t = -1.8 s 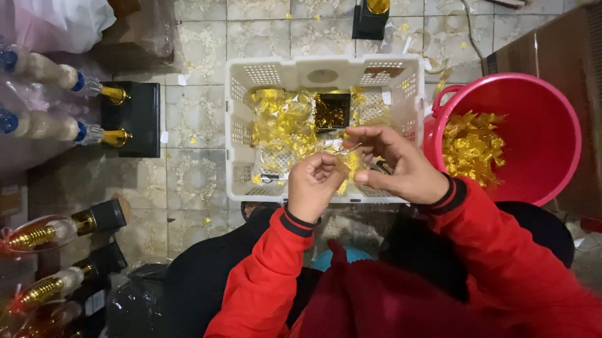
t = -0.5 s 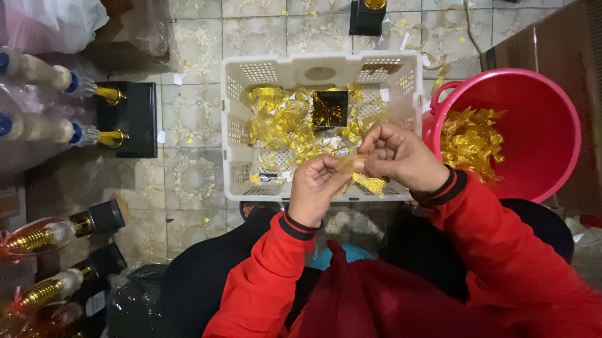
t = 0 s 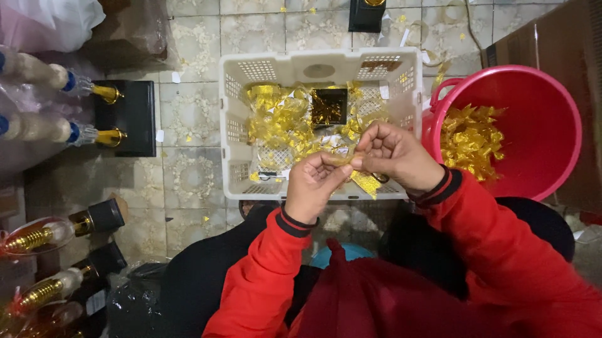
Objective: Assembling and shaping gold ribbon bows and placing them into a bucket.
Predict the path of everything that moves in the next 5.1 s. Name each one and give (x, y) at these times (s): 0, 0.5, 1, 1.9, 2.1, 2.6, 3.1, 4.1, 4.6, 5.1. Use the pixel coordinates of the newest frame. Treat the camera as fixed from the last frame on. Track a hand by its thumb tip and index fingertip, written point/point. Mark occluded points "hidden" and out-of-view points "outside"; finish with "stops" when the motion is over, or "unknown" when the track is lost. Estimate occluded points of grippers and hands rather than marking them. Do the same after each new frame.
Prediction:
gold ribbon bow: (346, 164) (296, 154) (294, 157) (294, 154) (292, 155) (315, 141) (338, 148) (332, 146) (347, 156) (347, 154)
gold twist tie: hidden hidden hidden (341, 119) (344, 112) (343, 161) (342, 142) (330, 143) (352, 148) (350, 147)
left hand: (348, 170)/(344, 165) (292, 154)/(287, 154) (295, 157)/(290, 157) (293, 155)/(288, 156) (289, 154)/(285, 153) (315, 141)/(310, 140) (339, 149)/(333, 144) (327, 147)/(323, 142) (350, 161)/(344, 155) (350, 156)/(341, 153)
right hand: (360, 164)/(364, 150) (365, 111)/(367, 105) (338, 113)/(336, 110) (347, 120)/(350, 110) (353, 118)/(352, 113) (356, 171)/(353, 165) (352, 162)/(353, 154) (343, 169)/(344, 165) (362, 143)/(355, 128) (359, 147)/(356, 138)

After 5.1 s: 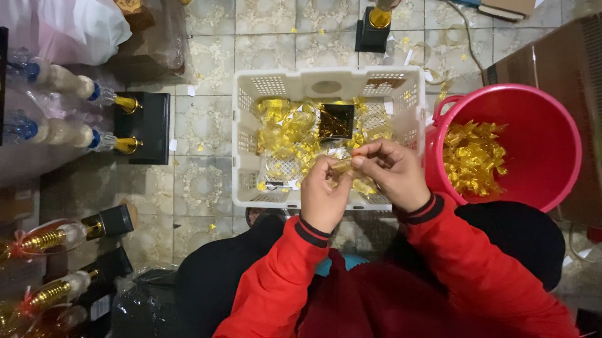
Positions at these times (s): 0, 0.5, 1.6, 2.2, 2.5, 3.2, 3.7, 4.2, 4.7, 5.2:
gold ribbon bow: (348, 169) (351, 176) (360, 180) (352, 175) (352, 174) (350, 172) (345, 175) (358, 175) (362, 183) (360, 182)
gold twist tie: (351, 162) hidden (363, 164) (355, 158) (355, 160) (352, 159) (339, 157) (358, 163) (362, 168) (360, 168)
left hand: (351, 171)/(342, 168) (354, 178)/(352, 173) (364, 182)/(360, 181) (355, 174)/(356, 168) (353, 173)/(353, 170) (351, 171)/(355, 169) (340, 166)/(343, 164) (352, 179)/(355, 174) (359, 183)/(354, 178) (357, 180)/(351, 174)
right hand: (359, 163)/(357, 154) (357, 169)/(358, 164) (367, 156)/(372, 151) (364, 168)/(360, 161) (361, 168)/(364, 160) (362, 170)/(367, 166) (349, 191)/(359, 187) (371, 166)/(371, 140) (373, 169)/(371, 166) (364, 176)/(360, 177)

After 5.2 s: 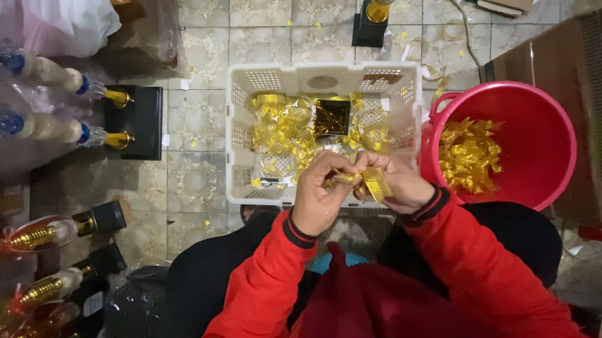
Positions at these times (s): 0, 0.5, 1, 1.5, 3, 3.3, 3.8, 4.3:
gold ribbon bow: (360, 179) (359, 183) (350, 165) (350, 164) (340, 163) (342, 160) (341, 167) (342, 168)
gold twist tie: (361, 165) (359, 165) (357, 165) (358, 170) (346, 169) (349, 166) (352, 176) hidden
left hand: (358, 177)/(352, 172) (359, 182)/(354, 173) (343, 164)/(342, 163) (346, 168)/(349, 163) (335, 166)/(330, 156) (334, 164)/(333, 157) (337, 167)/(338, 168) (338, 167)/(340, 165)
right hand: (364, 173)/(360, 174) (362, 170)/(360, 176) (365, 161)/(365, 160) (377, 160)/(372, 162) (359, 199)/(363, 154) (359, 174)/(365, 166) (366, 183)/(373, 178) (358, 190)/(372, 163)

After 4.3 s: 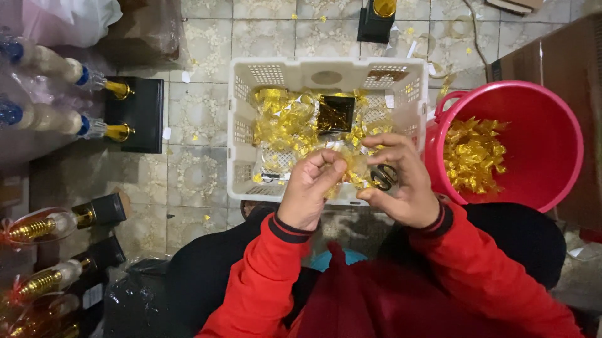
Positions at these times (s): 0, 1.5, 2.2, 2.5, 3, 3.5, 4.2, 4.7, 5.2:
gold ribbon bow: (346, 167) (352, 169) (354, 166) (354, 174) (355, 178) (352, 170) (356, 174) (357, 189) (354, 175)
gold twist tie: hidden (367, 168) hidden hidden hidden hidden (377, 192) hidden hidden
left hand: (342, 166)/(343, 164) (349, 169)/(350, 168) (344, 170)/(346, 168) (345, 176)/(342, 172) (339, 175)/(341, 172) (344, 173)/(350, 169) (352, 178)/(357, 176) (352, 187)/(346, 181) (346, 182)/(344, 171)
right hand: (362, 190)/(377, 162) (360, 176)/(368, 170) (366, 172)/(368, 168) (363, 172)/(359, 164) (363, 185)/(358, 172) (355, 185)/(365, 177) (362, 182)/(368, 179) (359, 190)/(350, 186) (362, 177)/(353, 175)

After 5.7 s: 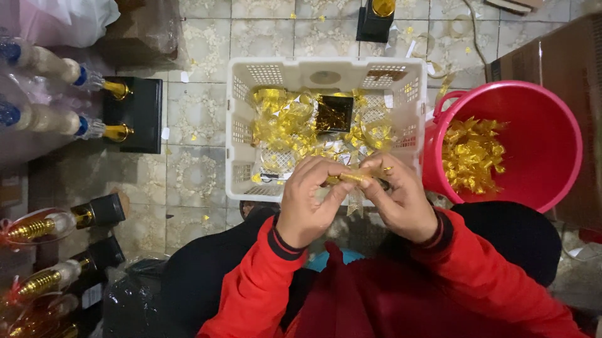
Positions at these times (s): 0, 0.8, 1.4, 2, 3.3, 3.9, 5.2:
gold ribbon bow: (355, 177) (350, 177) (350, 180) (341, 173) (349, 172) (339, 162) (336, 172)
left hand: (350, 183)/(347, 175) (341, 181)/(339, 171) (348, 190)/(344, 177) (334, 181)/(336, 163) (341, 179)/(345, 170) (329, 171)/(327, 162) (323, 169)/(327, 162)
right hand: (363, 180)/(363, 173) (360, 185)/(367, 164) (359, 187)/(365, 180) (399, 156)/(403, 138) (354, 183)/(361, 167) (346, 190)/(354, 153) (342, 181)/(349, 176)

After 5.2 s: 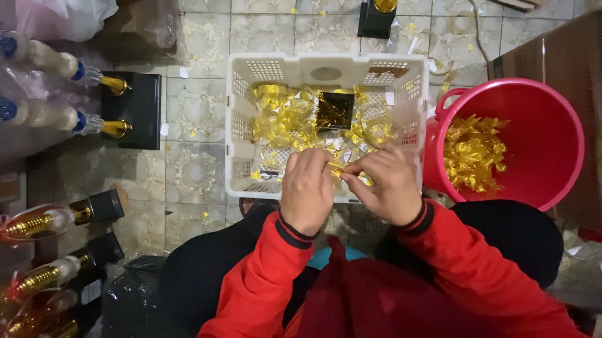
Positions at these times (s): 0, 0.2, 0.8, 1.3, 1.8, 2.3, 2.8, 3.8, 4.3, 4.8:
gold ribbon bow: (338, 169) (338, 168) (334, 170) (334, 161) (338, 165) (348, 162) (357, 158) hidden hidden hidden
left hand: (324, 166)/(329, 159) (327, 165)/(334, 155) (326, 163)/(331, 154) (335, 165)/(304, 116) (340, 168)/(314, 121) (347, 174)/(317, 125) (350, 171)/(318, 124) unknown
right hand: (344, 178)/(351, 173) (345, 181)/(350, 173) (344, 184)/(339, 175) (347, 180)/(342, 178) (347, 176)/(356, 139) (363, 161)/(362, 155) (373, 154)/(372, 150) (511, 121)/(530, 109) (372, 137)/(375, 126) (310, 159)/(310, 145)

